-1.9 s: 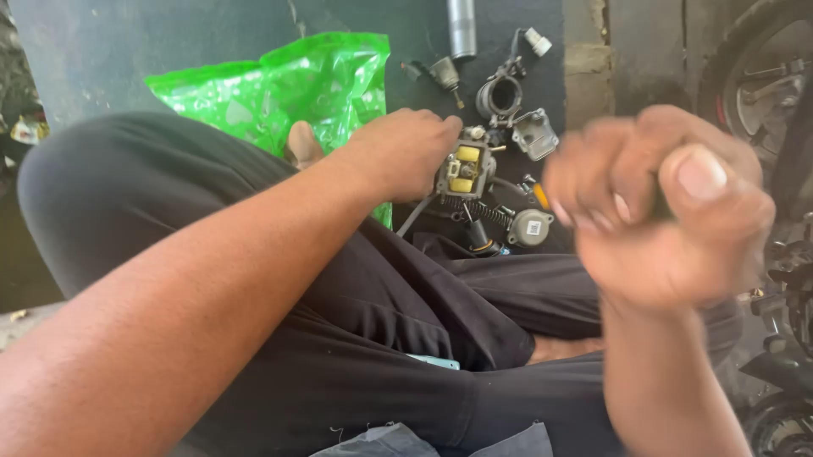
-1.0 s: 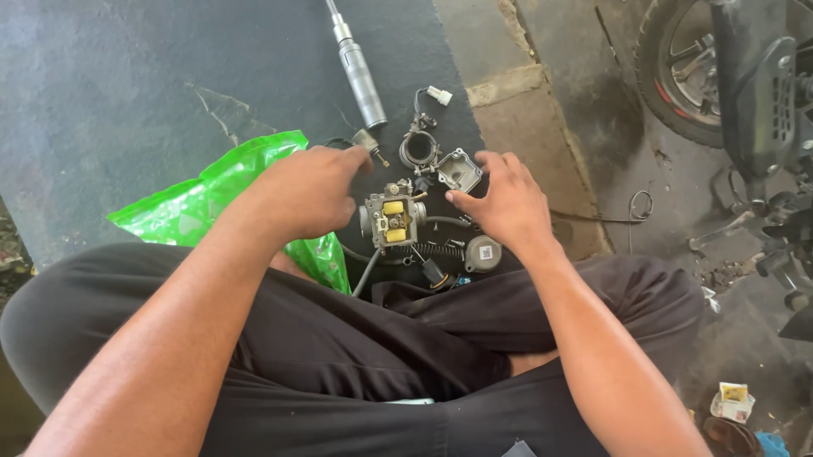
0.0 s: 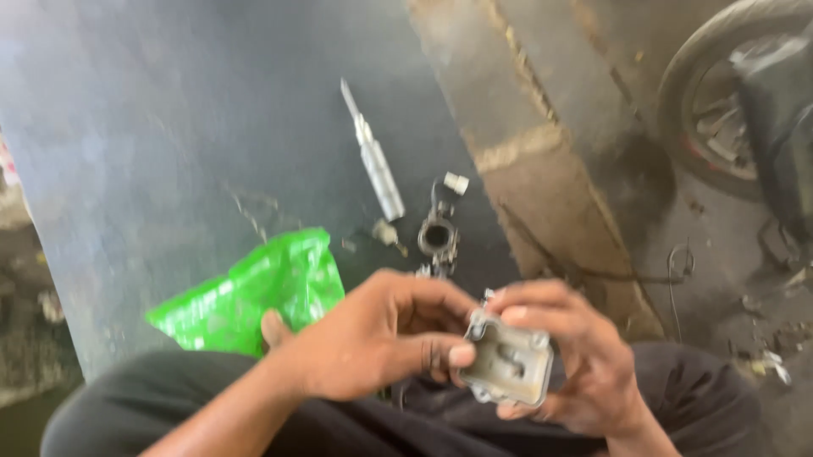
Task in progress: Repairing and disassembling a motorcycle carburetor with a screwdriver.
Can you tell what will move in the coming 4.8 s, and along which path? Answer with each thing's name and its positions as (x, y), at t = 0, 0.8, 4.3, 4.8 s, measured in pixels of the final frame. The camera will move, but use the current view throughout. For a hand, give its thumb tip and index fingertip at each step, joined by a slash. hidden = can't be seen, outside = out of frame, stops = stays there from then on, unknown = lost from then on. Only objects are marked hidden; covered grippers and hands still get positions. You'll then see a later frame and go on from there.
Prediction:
carburetor body with yellow floats: (418, 314) (418, 299) outside outside
grey metal float bowl cover: (507, 363) (516, 273) (475, 268) (475, 268)
left hand: (469, 352)/(488, 333) (382, 306)/(379, 272) unknown
right hand: (502, 414)/(512, 317) (509, 298)/(516, 244) unknown

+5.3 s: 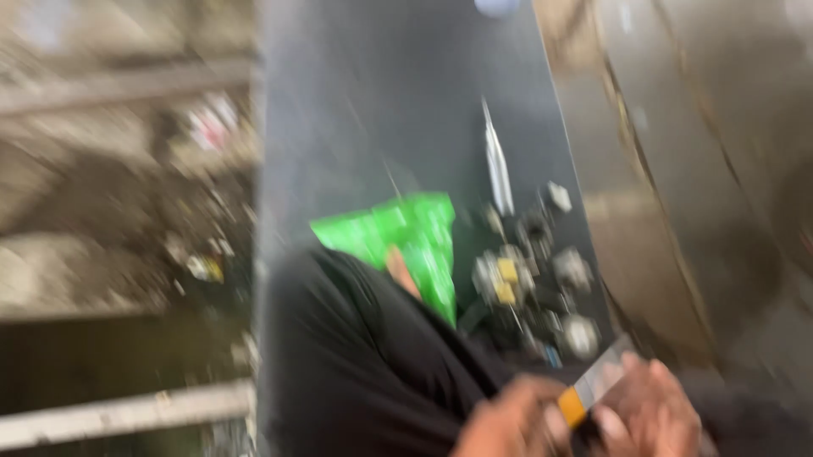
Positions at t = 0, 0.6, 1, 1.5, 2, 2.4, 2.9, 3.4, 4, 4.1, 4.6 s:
carburetor body with yellow floats: (504, 279) (504, 279) (438, 265) (425, 268) (422, 268) (423, 267) (425, 268) (433, 263) stops
green screwdriver handle: hidden (738, 315) (574, 261) (557, 271) (547, 272) (542, 273) (541, 275) (558, 249) (559, 249) (560, 249) (508, 261)
screwdriver shaft with orange sleeve: (587, 391) (600, 321) (499, 261) (481, 270) (473, 269) (471, 267) (475, 266) (488, 256) (486, 257) (486, 257) (464, 260)
left hand: (556, 405)/(559, 393) (496, 293)/(501, 245) (492, 310)/(486, 238) (499, 302)/(483, 250) (497, 300)/(483, 249) (503, 295)/(481, 253) stops
right hand: (605, 411)/(643, 363) (746, 335)/(697, 330) (601, 243)/(576, 281) (566, 252)/(564, 288) (549, 265)/(563, 285) (541, 268)/(550, 293) (567, 256)/(548, 287) (573, 231)/(567, 268) (569, 231)/(565, 271) (573, 229)/(564, 270) (516, 253)/(504, 275)

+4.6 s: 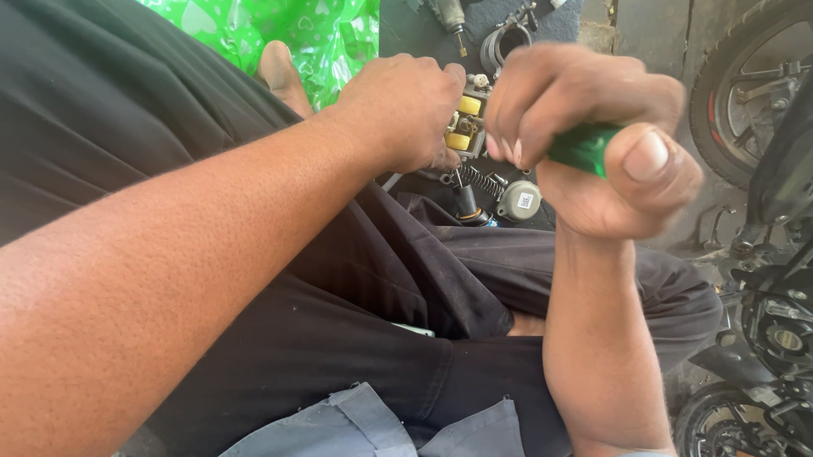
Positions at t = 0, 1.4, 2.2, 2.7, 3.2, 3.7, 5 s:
carburetor body with yellow floats: (466, 123) (593, 71) (631, 69) (458, 124) (435, 112) (442, 101) (461, 123)
green screwdriver handle: (582, 147) (634, 226) (599, 244) (643, 211) (556, 149) (563, 134) (560, 149)
screwdriver shaft with orange sleeve: (478, 122) (606, 154) (584, 225) (574, 256) hidden hidden hidden
left hand: (452, 169)/(438, 97) (536, 136)/(583, 37) (565, 83)/(648, 33) (452, 160)/(449, 93) (425, 151)/(426, 76) (415, 158)/(437, 37) (427, 68)/(429, 53)
right hand: (658, 142)/(534, 166) (596, 182)/(599, 176) (569, 209)/(586, 172) (675, 178)/(674, 150) (521, 158)/(565, 112) (525, 133)/(563, 107) (518, 136)/(530, 112)

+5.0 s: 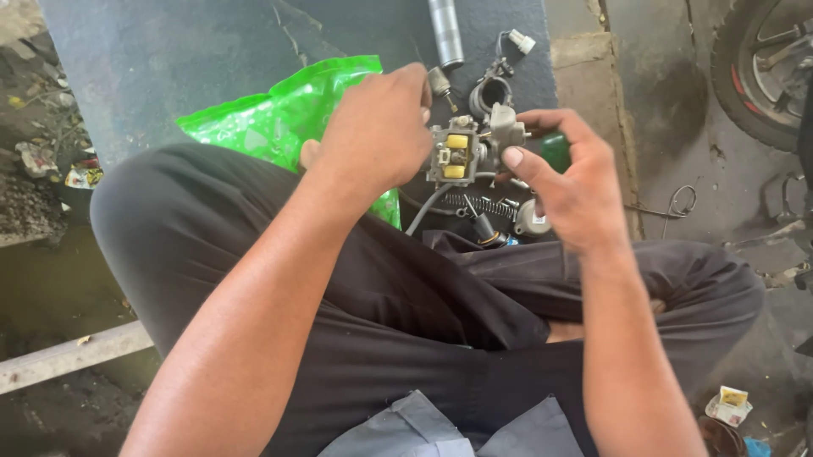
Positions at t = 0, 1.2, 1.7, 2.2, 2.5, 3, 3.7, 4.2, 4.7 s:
carburetor body with yellow floats: (456, 155) (447, 155) (450, 170) (484, 154) stops
grey metal float bowl cover: (504, 132) hidden (478, 157) stops
green screwdriver handle: (551, 151) hidden (546, 173) (697, 134) outside (564, 140) (697, 102) (676, 109) (596, 117)
screwdriver shaft with orange sleeve: hidden (623, 193) (652, 255) (564, 190) (536, 208) (405, 108) outside outside (490, 41)
left hand: (416, 120)/(415, 108) (416, 144)/(425, 116) (423, 146)/(426, 134) (529, 220)/(535, 196) (501, 211)/(503, 215) (437, 121)/(421, 105) outside unknown
right hand: (506, 152)/(517, 126) (480, 189)/(461, 132) (530, 171)/(536, 148) (685, 131)/(663, 118) outside (616, 118)/(586, 119) (734, 94)/(705, 89) (695, 105)/(694, 100) (623, 115)/(618, 87)

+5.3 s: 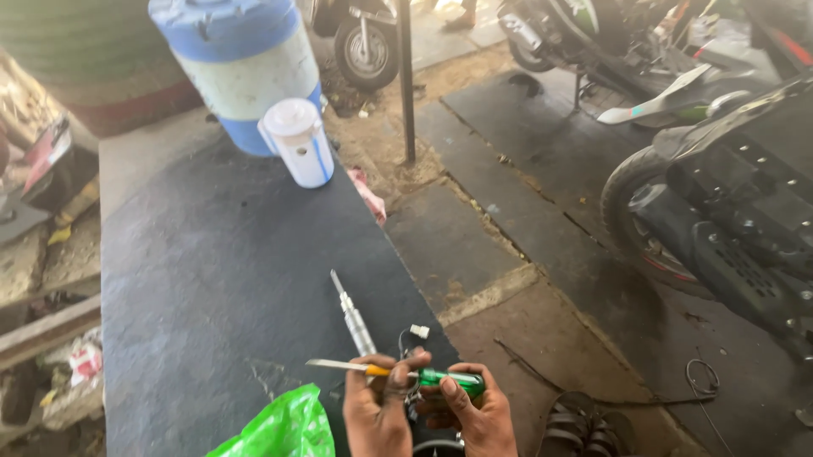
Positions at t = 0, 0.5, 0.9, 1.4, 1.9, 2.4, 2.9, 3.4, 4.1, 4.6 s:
carburetor body with yellow floats: (380, 432) (380, 432) (380, 432) (364, 429) (385, 429) (389, 426) (398, 415) (394, 406) (398, 397) (403, 401)
grey metal float bowl cover: (378, 435) (378, 435) (371, 432) (362, 428) (384, 427) (389, 423) (397, 414) (393, 405) hidden hidden
green screwdriver handle: (451, 382) (426, 384) (424, 379) (540, 415) (465, 425) (457, 416) (449, 406) (433, 389) (432, 403) (432, 411)
screwdriver shaft with orange sleeve: (363, 368) (367, 356) (365, 355) (512, 453) (565, 436) (541, 431) hidden hidden hidden hidden
left hand: (398, 364)/(394, 363) (341, 344)/(363, 347) (349, 346)/(369, 345) (352, 430)/(344, 411) (377, 414)/(371, 400) (364, 396)/(365, 390) (368, 431)/(371, 393) (368, 432)/(367, 394) (380, 407)/(378, 385) (381, 411)/(383, 385)
right hand: (451, 372)/(455, 366) (444, 384)/(427, 395) (417, 387)/(422, 357) (535, 377)/(520, 363) (460, 439)/(458, 425) (451, 456)/(454, 434) (422, 424)/(428, 419) (411, 409)/(417, 404) (440, 375)/(433, 373) (424, 407)/(417, 389)

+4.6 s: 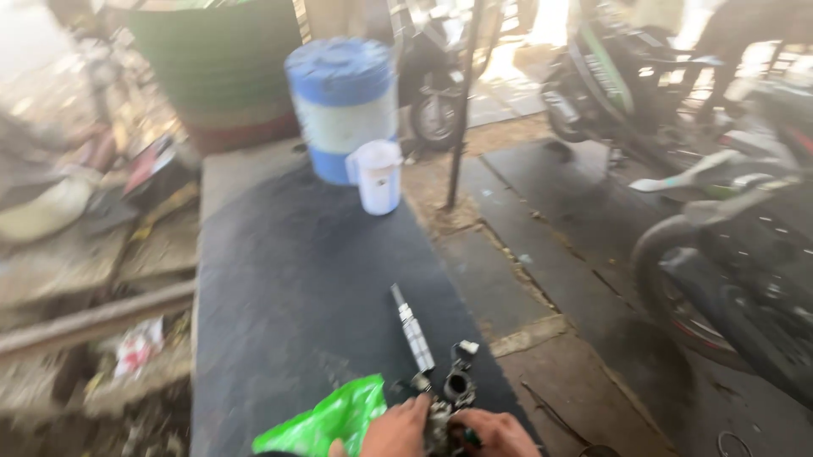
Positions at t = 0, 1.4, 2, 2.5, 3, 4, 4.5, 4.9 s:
carburetor body with yellow floats: (438, 428) (424, 433) (432, 426) (436, 430) (436, 428) (430, 426) (434, 421) (416, 425)
green screwdriver handle: (469, 438) (458, 432) (501, 402) (516, 452) outside outside stops
left hand: (418, 434)/(421, 407) (421, 432)/(400, 403) (431, 415)/(408, 406) (419, 411)/(414, 402) (419, 408)/(422, 402) (412, 401)/(413, 394) (427, 411)/(425, 404) (451, 440)/(446, 431)
right hand: (461, 433)/(456, 415) (442, 435)/(441, 421) (473, 412)/(475, 399) outside/(509, 450) outside outside outside outside/(511, 456)

